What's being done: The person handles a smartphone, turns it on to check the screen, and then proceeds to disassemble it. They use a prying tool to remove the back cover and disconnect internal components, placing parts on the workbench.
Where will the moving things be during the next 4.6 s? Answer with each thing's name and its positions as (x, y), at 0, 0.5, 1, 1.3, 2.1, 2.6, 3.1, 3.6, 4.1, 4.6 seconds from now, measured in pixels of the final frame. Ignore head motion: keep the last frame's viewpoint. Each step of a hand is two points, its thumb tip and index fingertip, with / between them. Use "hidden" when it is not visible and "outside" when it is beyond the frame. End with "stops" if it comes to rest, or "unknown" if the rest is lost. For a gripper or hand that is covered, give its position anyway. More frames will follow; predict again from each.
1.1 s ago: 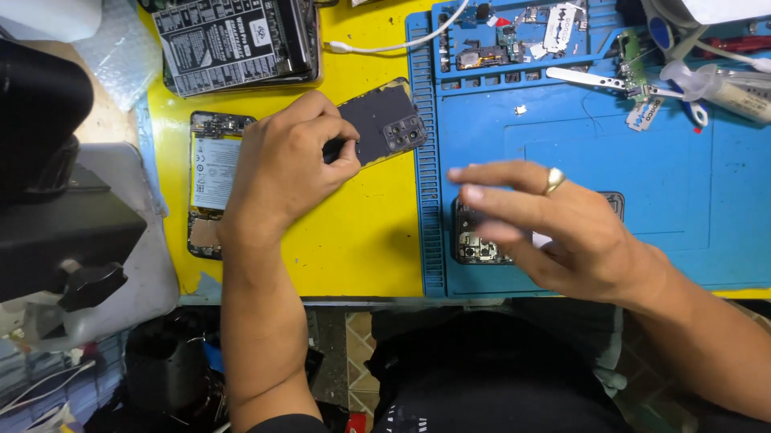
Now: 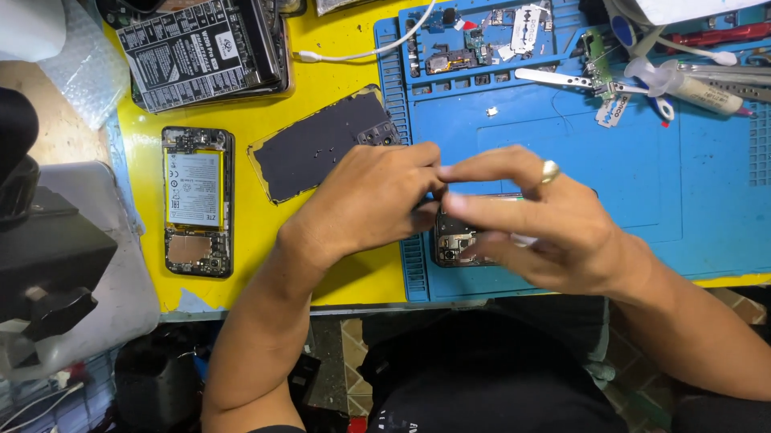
small precision screwdriver: (449, 204) (463, 207) (504, 195) (485, 202) (494, 206) (481, 216) (465, 198) (453, 209) (456, 193) (459, 210)
left hand: (437, 207)/(435, 197) (441, 204)/(429, 204) (443, 190)/(441, 213) (446, 190)/(442, 208) (442, 208)/(444, 206) (442, 202)/(435, 194) (326, 147)/(324, 156) (332, 141)/(334, 143) (441, 203)/(436, 196) (440, 200)/(440, 196)
right hand: (484, 216)/(465, 202) (479, 234)/(474, 194) (523, 203)/(525, 167) (500, 211)/(505, 193) (497, 218)/(498, 204) (491, 228)/(488, 224) (511, 197)/(474, 192) (478, 226)/(455, 202) (499, 203)/(468, 191) (484, 218)/(467, 207)

